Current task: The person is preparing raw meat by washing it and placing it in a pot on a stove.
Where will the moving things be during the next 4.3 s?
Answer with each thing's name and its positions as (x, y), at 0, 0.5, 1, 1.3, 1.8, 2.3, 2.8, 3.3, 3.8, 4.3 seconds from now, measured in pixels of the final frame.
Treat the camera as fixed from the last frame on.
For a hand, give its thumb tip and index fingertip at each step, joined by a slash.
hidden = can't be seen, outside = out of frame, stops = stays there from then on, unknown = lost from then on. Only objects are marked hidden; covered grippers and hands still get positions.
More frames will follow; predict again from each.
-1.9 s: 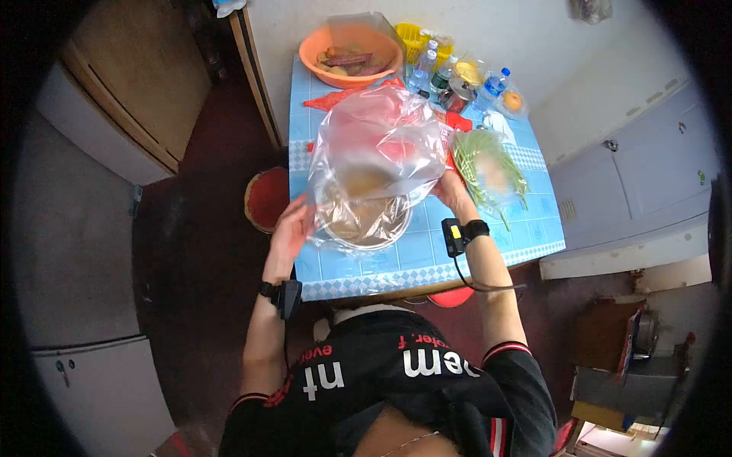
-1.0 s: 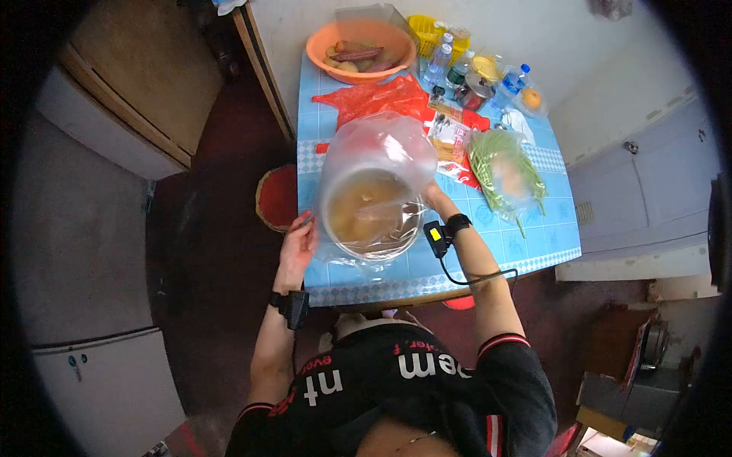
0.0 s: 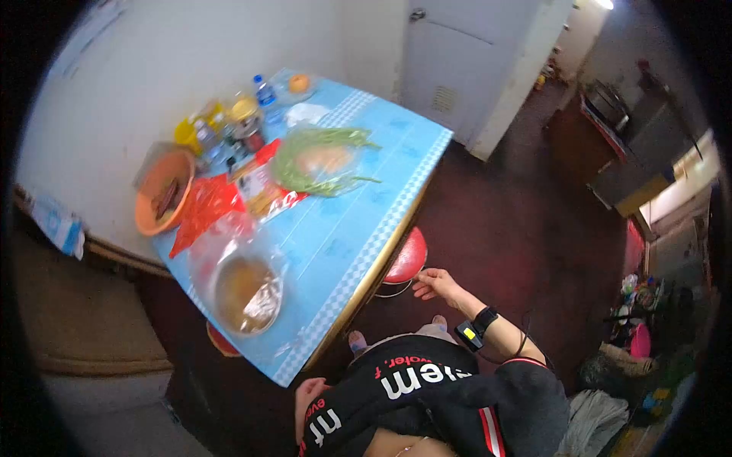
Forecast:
left hand: (321, 383)/(324, 380) (441, 296)/(433, 294) (492, 188)/(486, 189) (545, 137)/(541, 137) (551, 105)/(546, 106) (541, 65)/(539, 67) (543, 40)/(541, 42) (568, 34)/(568, 37) (588, 40)/(589, 42) (596, 38)/(598, 39)
right hand: (420, 275)/(415, 279) (519, 256)/(511, 258) (560, 201)/(556, 205) (578, 183)/(575, 186) (570, 114)/(567, 117) (546, 66)/(544, 68) (548, 48)/(546, 49) (551, 49)/(550, 50) (562, 53)/(562, 54) (590, 66)/(590, 68)

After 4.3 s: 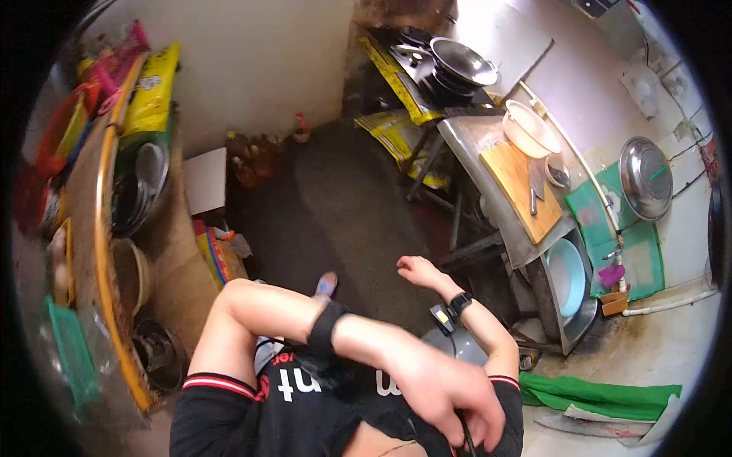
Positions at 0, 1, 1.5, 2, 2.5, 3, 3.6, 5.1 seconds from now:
steel wok with long handle: (462, 62) (462, 62) (462, 63) (476, 50) (510, 99) (549, 162) (568, 193) (574, 182)
left hand: (455, 449)/(480, 448) (376, 51)/(375, 56) (415, 49)/(414, 52) (422, 13)/(422, 18) (435, 50)/(443, 53) (489, 95)/(491, 103) (579, 102)/(575, 127) (572, 100)/(575, 121)
right hand: (401, 272)/(399, 267) (475, 74)/(470, 85) (468, 80)/(468, 80) (477, 59)/(478, 63) (498, 108)/(500, 112) (545, 175)/(546, 178) (565, 215)/(558, 209) (556, 217)/(555, 214)

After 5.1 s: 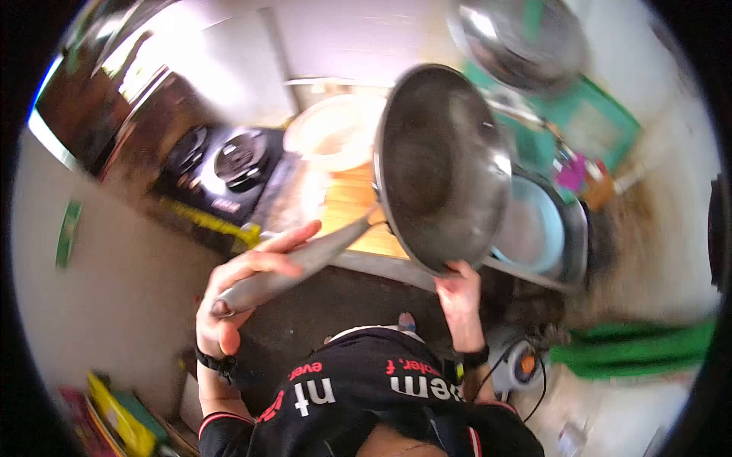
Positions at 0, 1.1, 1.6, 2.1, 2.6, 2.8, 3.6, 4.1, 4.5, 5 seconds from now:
steel wok with long handle: (440, 169) (170, 148) (181, 138) stops
steel pressure cooker pot: hidden hidden hidden hidden hidden hidden (259, 221) (245, 251) (234, 278) (151, 282)
pressure cooker lid with black handle: hidden hidden hidden hidden hidden hidden hidden hidden (233, 264) (160, 269)
left hand: (220, 368)/(299, 269) (129, 203)/(125, 205) (142, 188)/(140, 191) (159, 226)/(160, 221) (205, 361)/(210, 366) (213, 327)/(217, 331) (231, 311)/(232, 308) (227, 306)/(228, 304) (227, 310)/(233, 312) (146, 288)/(152, 289)
right hand: (453, 265)/(449, 257) (177, 152)/(179, 153) (181, 143)/(194, 142) (279, 145)/(278, 146) (203, 272)/(204, 275) (238, 276)/(238, 279) (264, 230)/(267, 226) (248, 241)/(254, 240) (238, 294)/(239, 295) (163, 299)/(171, 296)

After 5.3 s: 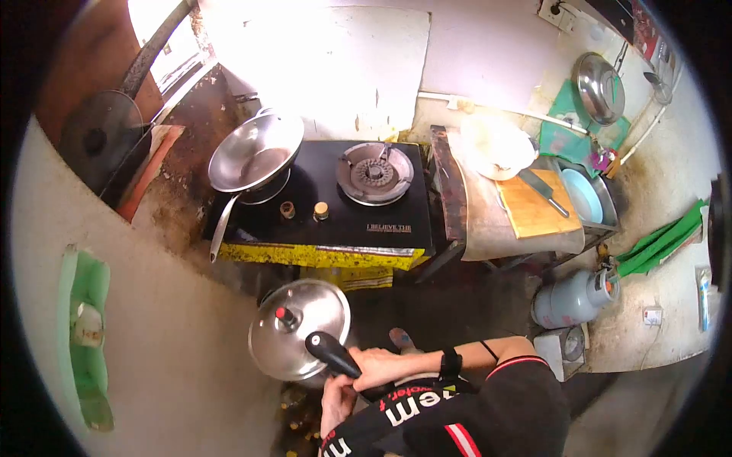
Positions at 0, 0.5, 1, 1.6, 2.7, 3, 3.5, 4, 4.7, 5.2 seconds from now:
steel pressure cooker pot: (302, 348) (329, 346) (342, 332) (318, 316) (321, 286) (391, 285) (608, 249) (636, 193) (620, 166) (617, 168)
pressure cooker lid with black handle: (299, 329) (320, 315) (327, 310) (328, 239) (250, 144) stops
left hand: (348, 379)/(348, 365) (360, 362)/(360, 352) (358, 353)/(361, 345) (341, 353)/(341, 349) (307, 345)/(309, 342) (360, 347)/(357, 350) (618, 274)/(604, 271) (630, 189)/(627, 195) (623, 177)/(619, 179) (623, 181)/(617, 182)
right hand: (356, 388)/(355, 362) (368, 367)/(361, 358) (377, 334)/(378, 331) (437, 259)/(409, 254) (298, 184)/(305, 194) (506, 243)/(504, 242) (618, 280)/(614, 278) (641, 206)/(639, 202) (607, 156)/(605, 149) (614, 152)/(613, 160)

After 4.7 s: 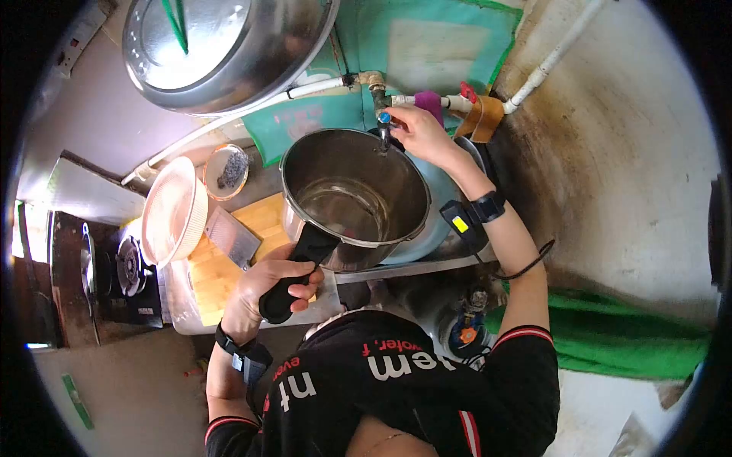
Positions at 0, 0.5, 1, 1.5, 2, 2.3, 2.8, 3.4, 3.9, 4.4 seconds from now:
steel pressure cooker pot: (353, 197) (373, 176) (367, 175) (339, 170) (333, 170) (317, 163) (317, 164) (333, 166) (359, 179) (323, 193)
left hand: (310, 264)/(318, 255) (333, 260)/(337, 250) (333, 269)/(332, 259) (323, 267)/(323, 256) (317, 268)/(322, 256) (309, 263)/(310, 256) (313, 266)/(321, 252) (320, 261)/(325, 252) (339, 232)/(343, 247) (482, 193)/(426, 155)
right hand: (391, 132)/(385, 113) (408, 117)/(422, 134) (385, 195)/(386, 194) (364, 267)/(362, 270) (348, 195)/(333, 190) (354, 268)/(355, 272) (362, 218)/(360, 222) (340, 256)/(326, 250) (402, 231)/(402, 200) (392, 269)/(377, 244)

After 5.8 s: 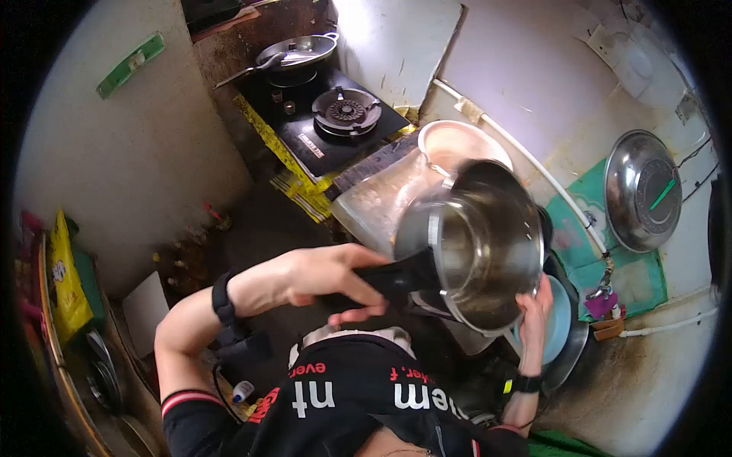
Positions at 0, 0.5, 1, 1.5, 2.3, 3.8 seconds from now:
steel pressure cooker pot: (471, 246) (329, 124) (348, 85) (350, 80) (359, 97) (359, 97)
pink plastic colander: (463, 146) (463, 146) (463, 146) (463, 146) (427, 160) outside
left hand: (376, 308)/(392, 296) (257, 166)/(258, 158) (291, 97)/(291, 91) (294, 93)/(296, 87) (308, 181)/(313, 182) (473, 350)/(475, 349)
right hand: (522, 296)/(532, 265) (385, 119)/(382, 110) (386, 83)/(389, 76) (382, 83)/(394, 84) (361, 191)/(371, 188) (416, 451)/(432, 456)

